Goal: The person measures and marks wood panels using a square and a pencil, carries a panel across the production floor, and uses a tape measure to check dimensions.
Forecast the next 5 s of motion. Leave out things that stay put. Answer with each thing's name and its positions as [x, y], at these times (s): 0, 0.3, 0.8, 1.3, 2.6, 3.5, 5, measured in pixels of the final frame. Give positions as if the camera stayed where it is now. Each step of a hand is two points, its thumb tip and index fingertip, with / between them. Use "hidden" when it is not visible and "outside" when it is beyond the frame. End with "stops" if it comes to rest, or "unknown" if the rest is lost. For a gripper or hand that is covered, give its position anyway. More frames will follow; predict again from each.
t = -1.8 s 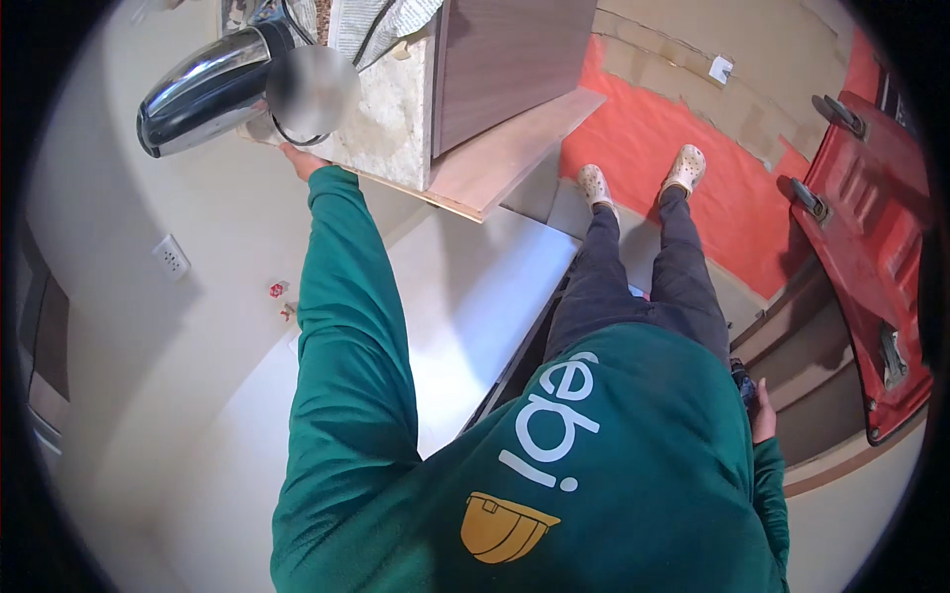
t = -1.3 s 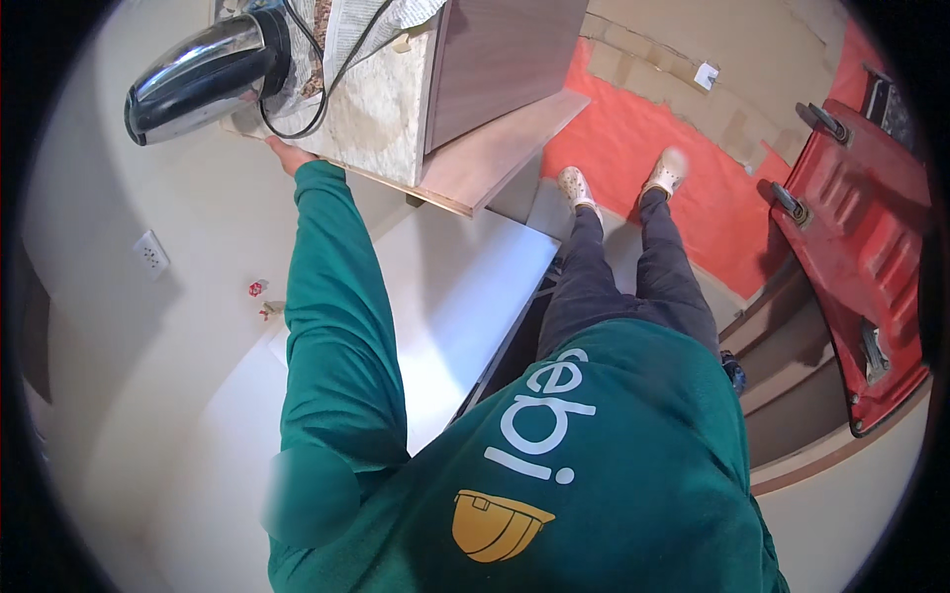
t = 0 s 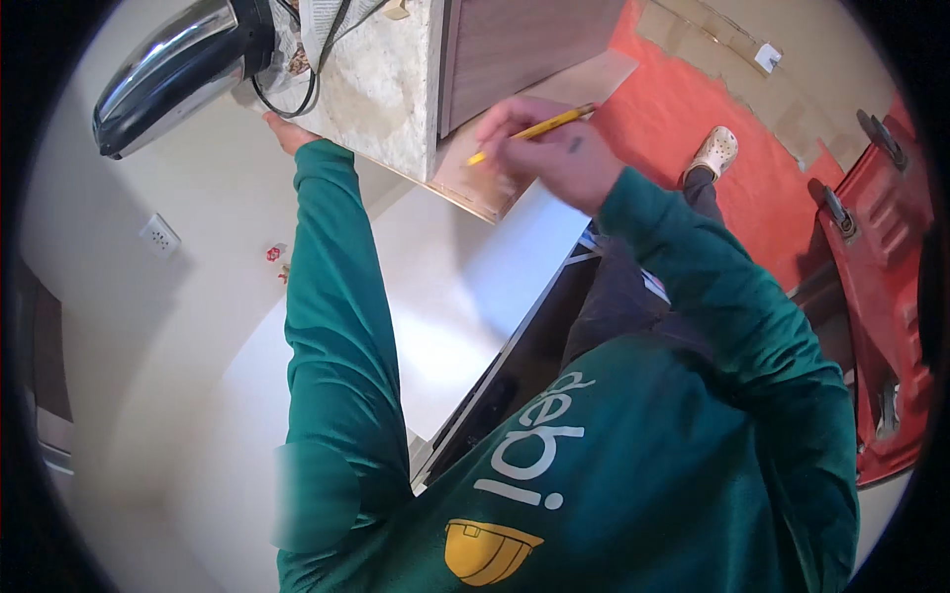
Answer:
plywood panel with one white face: [460, 175] [461, 197] [461, 200] [464, 200] [460, 170] [411, 91] [380, 118]
yellow pencil: [531, 132] [511, 156] [501, 155] [498, 150] [583, 128] [750, 259] [539, 187]
left hand: [264, 115]/[287, 80] [265, 117]/[291, 82] [266, 115]/[290, 90] [266, 115]/[290, 83] [265, 112]/[292, 81] [275, 101]/[297, 88] [295, 92]/[307, 77]
right hand: [500, 143]/[488, 146] [470, 179]/[461, 175] [468, 177]/[456, 176] [463, 174]/[453, 173] [543, 128]/[529, 123] [743, 240]/[732, 231] [532, 191]/[508, 154]

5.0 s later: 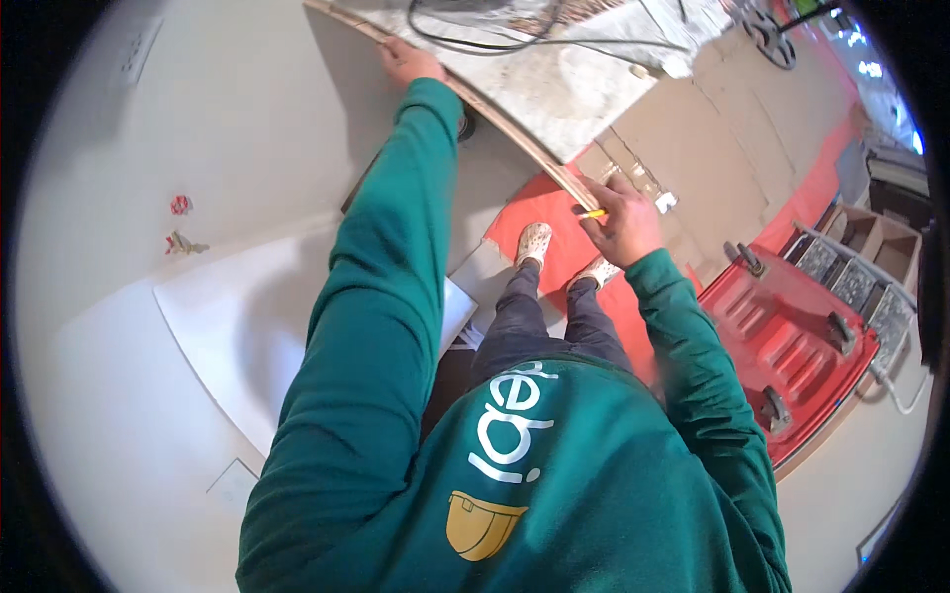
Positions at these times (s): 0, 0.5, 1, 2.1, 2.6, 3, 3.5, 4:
plywood panel with one white face: [475, 107] [508, 142] [519, 148] [444, 96] [446, 95] [506, 122] [458, 142] [500, 171]
yellow pencil: [598, 213] [622, 206] [627, 214] [633, 207] [636, 215] [676, 249] [650, 321] [676, 341]
left hand: [397, 35]/[396, 37] [413, 33]/[404, 36] [419, 30]/[404, 36] [426, 29]/[407, 35] [428, 31]/[408, 36] [420, 32]/[408, 37] [376, 44]/[375, 42] [381, 37]/[385, 41]
right hand: [590, 215]/[585, 184] [594, 208]/[617, 206] [596, 213]/[618, 208] [607, 208]/[616, 197] [608, 217]/[616, 187] [691, 226]/[665, 230] [658, 306]/[646, 308] [680, 326]/[672, 328]

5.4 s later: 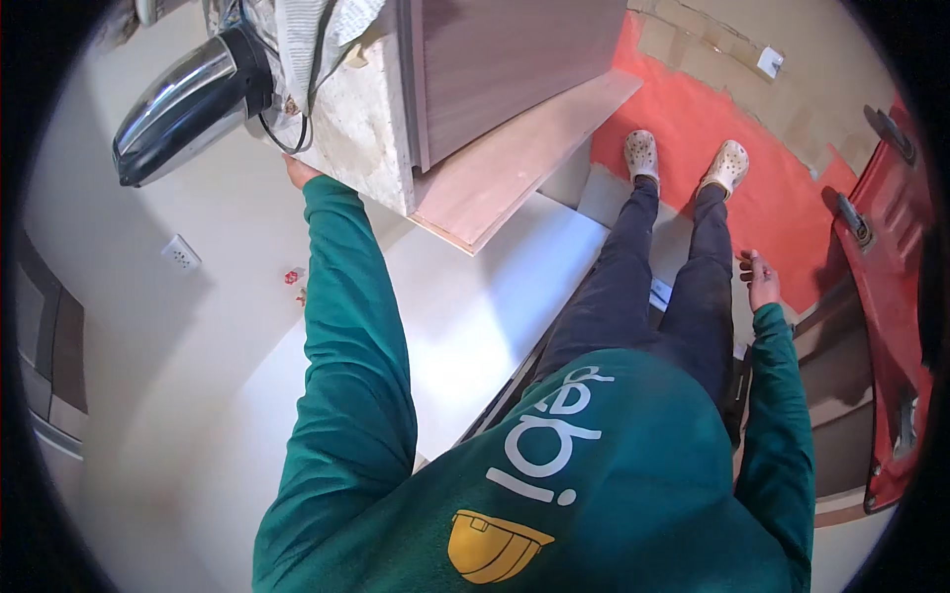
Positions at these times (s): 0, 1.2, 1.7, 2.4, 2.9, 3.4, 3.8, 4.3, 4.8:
plywood panel with one white face: [475, 185] [424, 177] [383, 174] [411, 180] [580, 270] [626, 278] [637, 281] [641, 269] [643, 266]
yellow pencil: [750, 277] [648, 217] [454, 224] [660, 311] [751, 396] [759, 408] [784, 450] [776, 439] [777, 441]
left hand: [286, 141]/[301, 122] [303, 169]/[322, 150] [330, 137]/[341, 140] [375, 198]/[368, 165] [451, 265]/[455, 244] [477, 290]/[499, 276] [485, 305]/[510, 290] [485, 308]/[512, 291] [480, 302]/[506, 286]
right hand: [755, 251]/[743, 256] [624, 218]/[634, 208] [450, 247]/[467, 217] [656, 308]/[658, 279] [762, 391]/[763, 359] [765, 407]/[771, 374] [770, 423]/[810, 425] [765, 415]/[794, 409] [766, 416]/[799, 410]

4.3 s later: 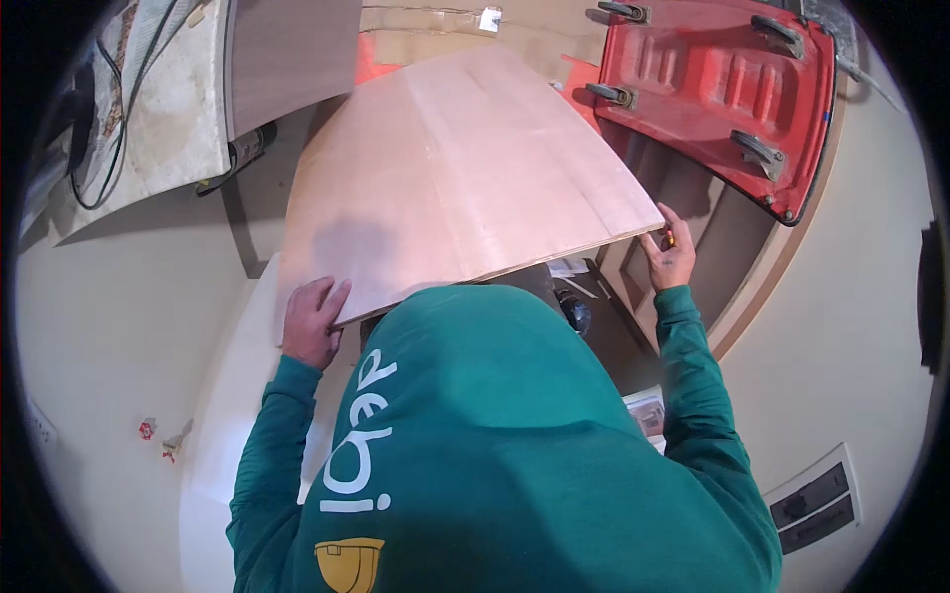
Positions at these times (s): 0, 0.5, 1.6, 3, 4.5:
plywood panel with one white face: [453, 181] [453, 170] [548, 1] hidden hidden
yellow pencil: [669, 237] [672, 231] [764, 50] hidden hidden
left hand: [333, 324]/[348, 281] [324, 317]/[339, 276] [426, 37]/[372, 29] unknown
right hand: [643, 232]/[661, 206] [645, 225]/[665, 196] [757, 42]/[762, 30] unknown

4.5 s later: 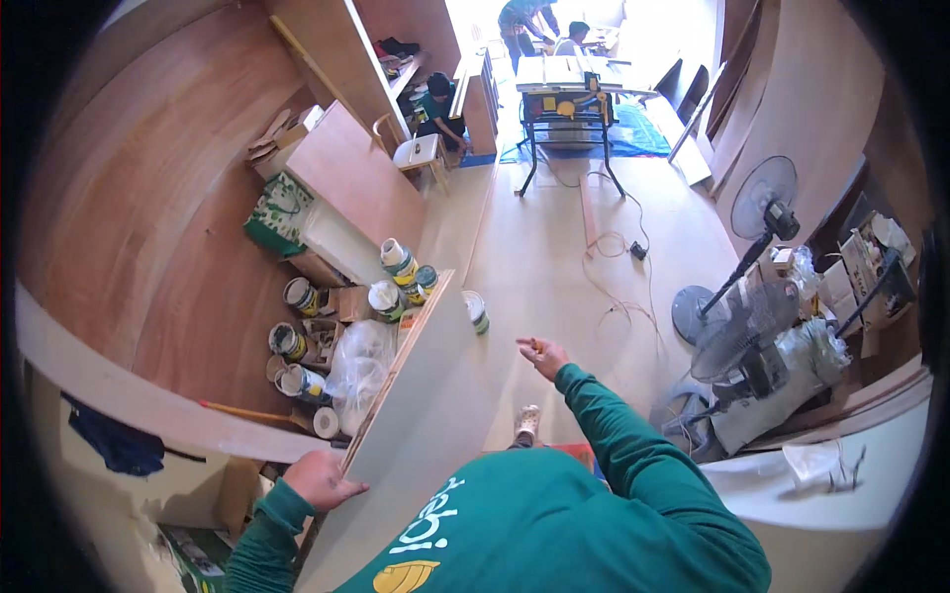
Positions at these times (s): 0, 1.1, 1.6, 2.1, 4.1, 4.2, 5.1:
plywood panel with one white face: [416, 423] [525, 33] [585, 3] [579, 6] [586, 107] [589, 108] [578, 98]
yellow pencil: [530, 345] hidden hidden hidden [572, 82] stops
left hand: [368, 491]/[344, 486] outside outside outside [512, 66]/[515, 71] [515, 67]/[519, 72] [520, 57]/[520, 63]
right hand: [519, 349]/[517, 340] outside unknown

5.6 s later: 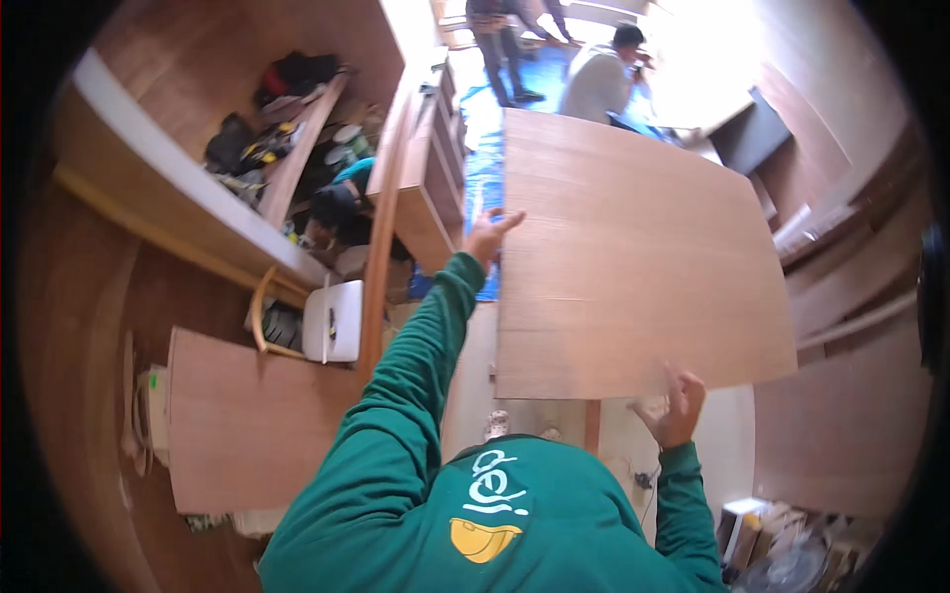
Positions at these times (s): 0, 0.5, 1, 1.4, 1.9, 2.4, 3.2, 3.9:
yellow pencil: [662, 411] [667, 411] [674, 400] [678, 360] [637, 332] [631, 335] [668, 325] hidden
metal combination square: hidden [396, 80] [396, 80] [396, 80] [396, 80] [396, 80] [396, 80] [456, 27]
left hand: [526, 214]/[508, 212] [497, 253]/[500, 264] [430, 341]/[427, 332] [410, 319]/[398, 282] [385, 303]/[369, 263] [380, 301]/[369, 256] [419, 113]/[412, 104] [445, 78]/[441, 69]
right hand: [636, 408]/[669, 366] [624, 421]/[681, 363] [650, 376]/[692, 353] [657, 340]/[691, 319] [609, 319]/[648, 299] [602, 320]/[643, 308] [662, 314]/[679, 322] [676, 297]/[694, 316]

